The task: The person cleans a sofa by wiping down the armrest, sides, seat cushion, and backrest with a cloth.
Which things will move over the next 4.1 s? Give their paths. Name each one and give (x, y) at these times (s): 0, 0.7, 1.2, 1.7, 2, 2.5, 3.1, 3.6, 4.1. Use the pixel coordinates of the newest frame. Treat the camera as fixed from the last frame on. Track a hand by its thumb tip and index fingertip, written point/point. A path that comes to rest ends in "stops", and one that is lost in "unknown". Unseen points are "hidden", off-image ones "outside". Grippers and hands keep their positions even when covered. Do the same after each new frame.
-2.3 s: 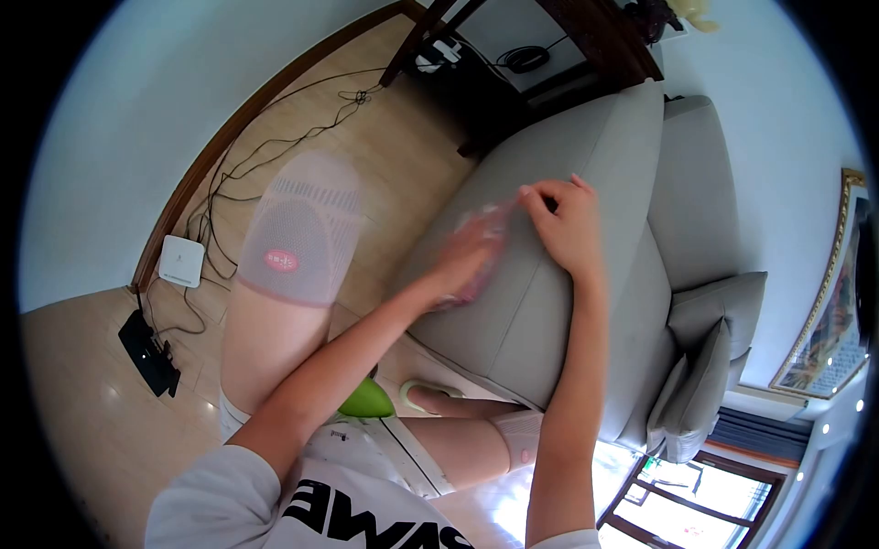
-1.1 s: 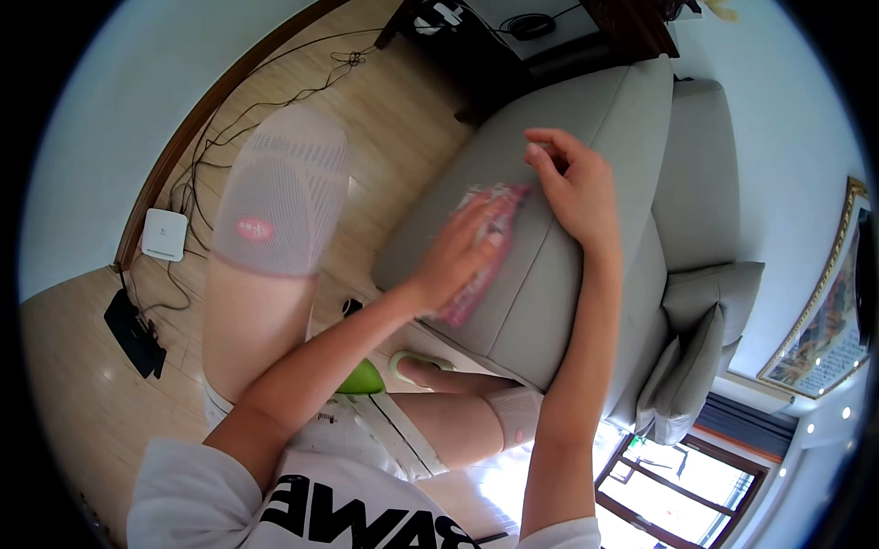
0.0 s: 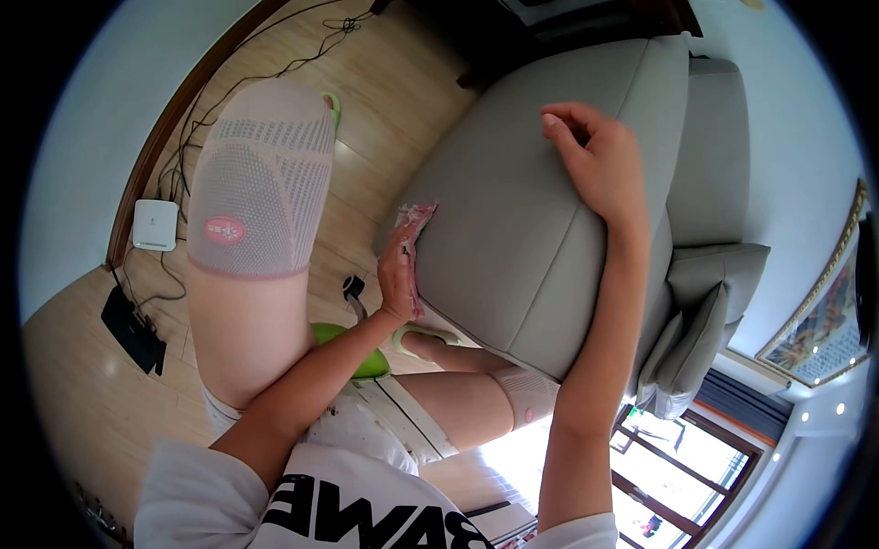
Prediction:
white cloth with pink trim: (413, 247) (409, 242) (373, 244) (406, 272) (454, 318) (520, 359) (486, 307) (482, 337) (552, 362)
left hand: (403, 250)/(416, 223) (396, 234)/(410, 220) (378, 219)/(398, 222) (400, 234)/(430, 226) (439, 264)/(468, 259) (522, 375)/(523, 351) (452, 271)/(460, 263) (440, 299)/(451, 290) (569, 319)/(598, 306)
right hand: (554, 118)/(550, 113) (535, 135)/(538, 129) (537, 124)/(536, 121) (564, 122)/(565, 119) (541, 345)/(540, 334) (488, 397)/(530, 364) (462, 297)/(466, 320) (462, 338)/(480, 339) (532, 334)/(543, 364)

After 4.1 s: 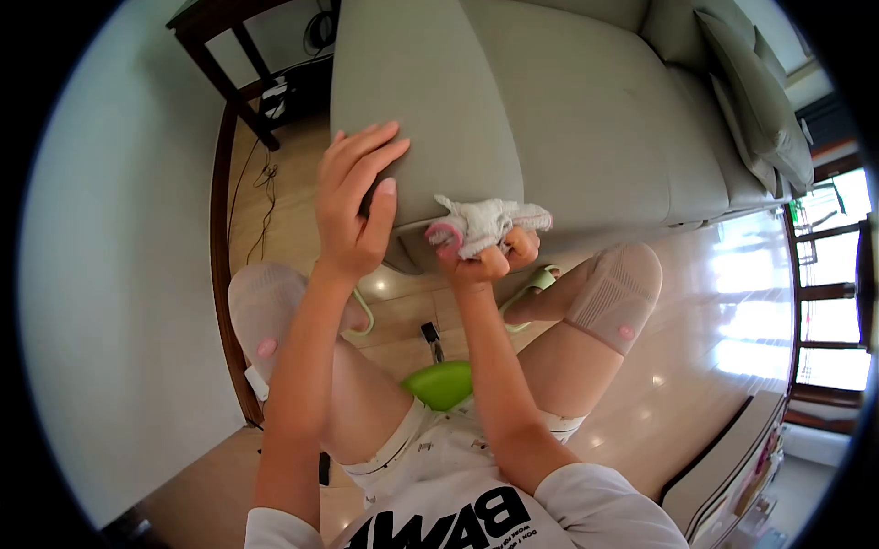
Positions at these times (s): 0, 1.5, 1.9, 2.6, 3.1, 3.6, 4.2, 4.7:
white cloth with pink trim: (483, 224) (494, 253) (429, 216) (431, 233) (436, 255) (481, 243) (480, 258) (461, 271)
left hand: (391, 183)/(403, 148) (414, 193)/(424, 147) (413, 191)/(425, 145) (410, 203)/(422, 150) (408, 199)/(422, 154) (403, 197)/(418, 152) (400, 193)/(407, 140) (398, 191)/(398, 137)
right hand: (426, 221)/(472, 233) (485, 249)/(501, 251) (387, 236)/(404, 231) (389, 256)/(398, 249) (407, 266)/(403, 260) (454, 239)/(479, 235) (469, 255)/(491, 253) (467, 264)/(467, 265)

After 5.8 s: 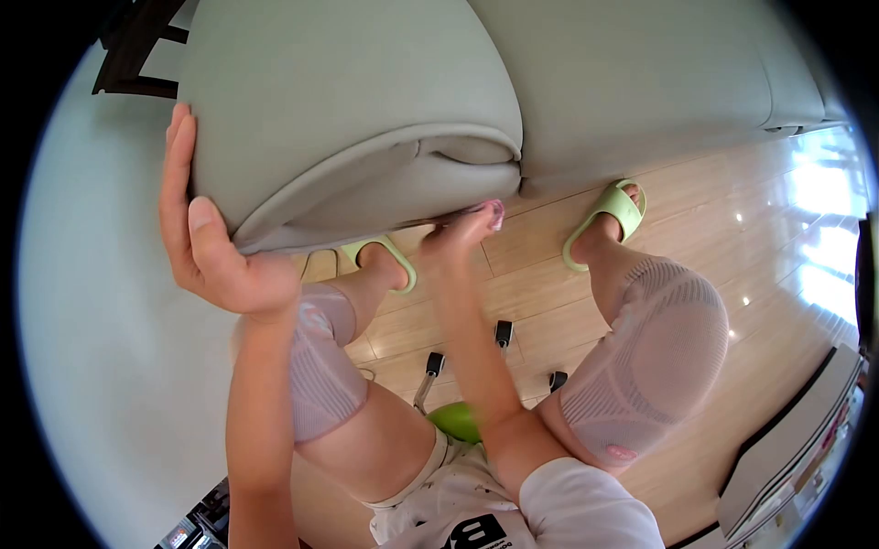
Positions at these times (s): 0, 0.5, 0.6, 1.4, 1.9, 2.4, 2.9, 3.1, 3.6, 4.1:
white cloth with pink trim: (488, 215) (521, 203) (519, 209) (288, 261) (526, 202) (379, 237) (195, 166) (176, 41) (158, 66) outside
left hand: (188, 201)/(187, 112) (176, 206)/(181, 113) (173, 213)/(176, 118) (201, 215)/(178, 143) (193, 220)/(173, 146) (160, 280)/(142, 178) (91, 274)/(102, 211) (92, 209)/(109, 146) (134, 127)/(138, 85) (149, 102)/(154, 76)
right hand: (485, 200)/(475, 196) (519, 194)/(515, 192) (515, 197)/(506, 192) (277, 272)/(267, 250) (522, 193)/(510, 191) (336, 239)/(413, 197) (214, 232)/(190, 133) (169, 71)/(180, 12) (168, 101)/(156, 58) outside

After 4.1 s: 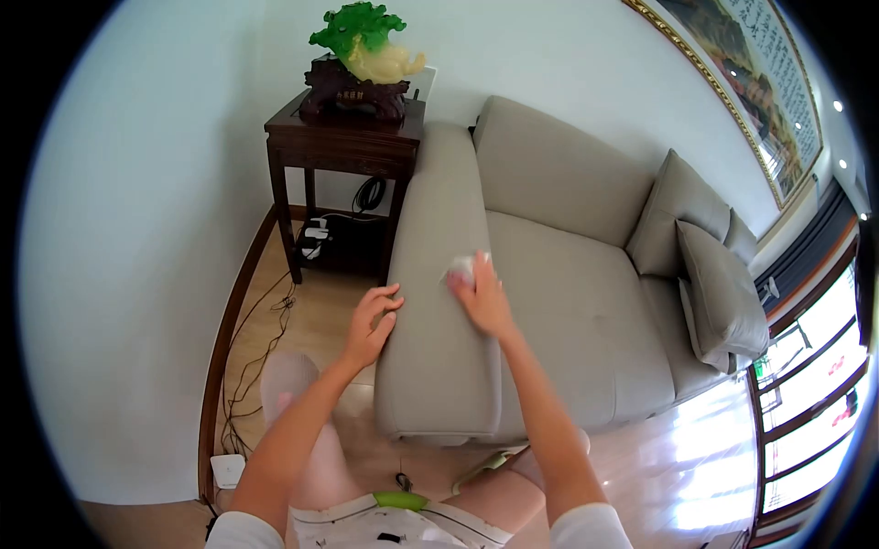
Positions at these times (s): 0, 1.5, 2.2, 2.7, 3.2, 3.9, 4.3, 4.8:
white cloth with pink trim: (463, 273) (409, 172) (409, 178) (406, 181) (396, 182) (439, 205) (486, 264) (483, 261)
jade cabbage ornament on carved base: (363, 63) (356, 71) (366, 84) (360, 94) (353, 100) (353, 80) stops
left hand: (391, 316)/(399, 305) (290, 185)/(280, 183) (285, 173)/(280, 162) (283, 173)/(277, 162) (276, 178)/(270, 170) (439, 201)/(445, 183) (479, 254)/(476, 249) (486, 252)/(484, 236)
right hand: (458, 283)/(469, 266) (403, 179)/(421, 160) (406, 181)/(420, 165) (402, 184)/(415, 161) (391, 185)/(404, 161) (442, 183)/(454, 197) (530, 218)/(543, 232) (481, 277)/(486, 266)

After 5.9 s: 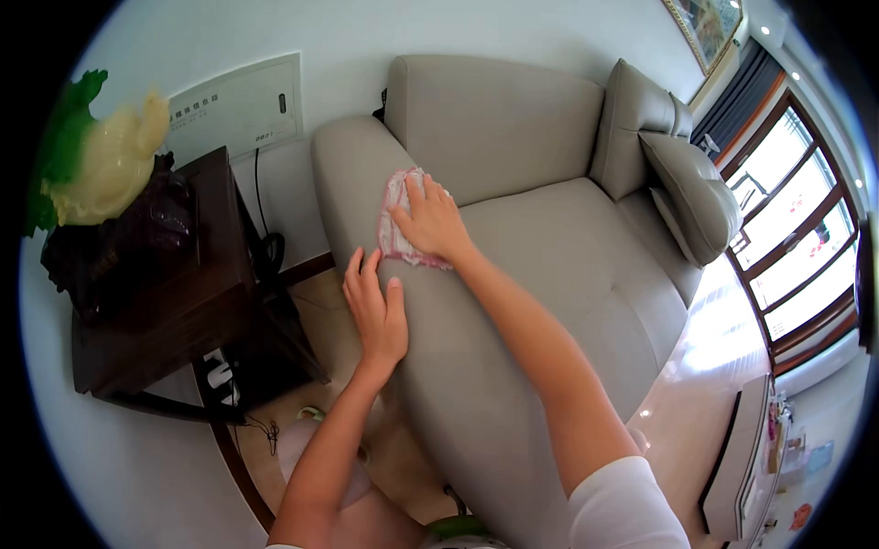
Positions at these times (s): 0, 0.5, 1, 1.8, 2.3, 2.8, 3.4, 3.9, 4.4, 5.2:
white cloth with pink trim: (411, 220) (536, 363) (393, 177) (362, 152) (351, 195) (342, 153) (344, 204) (438, 382) (372, 172) (479, 334)
left hand: (391, 281)/(376, 252) (379, 258)/(371, 226) (381, 258)/(370, 227) (368, 254)/(357, 237) (338, 249)/(338, 243) (331, 251)/(334, 246) (317, 245)/(322, 243) (348, 261)/(351, 259) (357, 255)/(352, 252) (365, 276)/(353, 253)
right hand: (392, 209)/(411, 178) (527, 347)/(531, 321) (380, 163)/(396, 145) (351, 140)/(368, 120) (337, 205)/(326, 182) (326, 143)/(337, 122) (332, 234)/(324, 210) (427, 415)/(402, 367) (351, 164)/(364, 137) (452, 327)/(473, 275)

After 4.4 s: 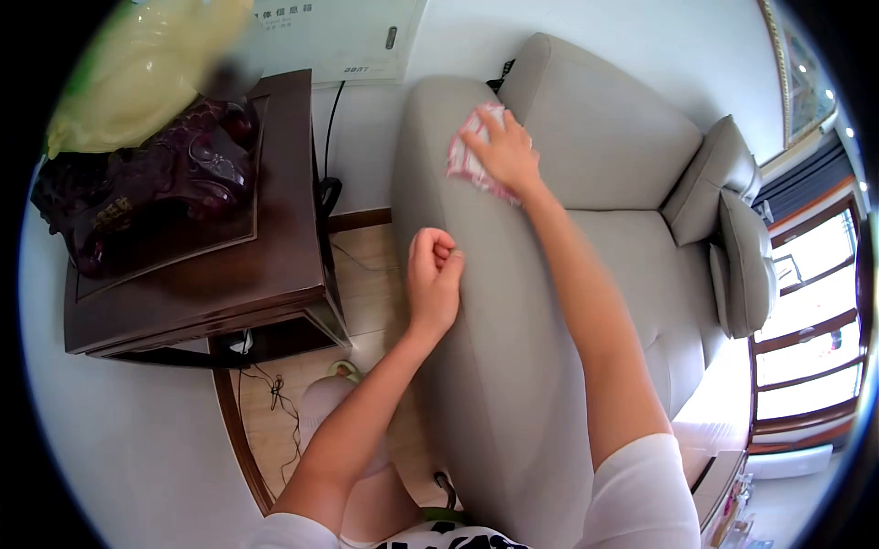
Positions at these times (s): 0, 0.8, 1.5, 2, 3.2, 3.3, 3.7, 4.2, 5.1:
white cloth with pink trim: (482, 152) (564, 378) (505, 370) (487, 336) (411, 323) (415, 333) (438, 389) (408, 284) (441, 284)
left hand: (455, 253)/(450, 247) (460, 281)/(453, 251) (439, 280)/(441, 263) (465, 372)/(470, 322) (415, 334)/(414, 324) unknown
right hand: (463, 137)/(481, 109) (545, 368)/(577, 317) (472, 375)/(481, 316) (446, 328)/(446, 276) (447, 270)/(447, 264) (449, 270)/(447, 264) (470, 252)/(463, 249) (480, 241)/(470, 240) (518, 235)/(498, 230)

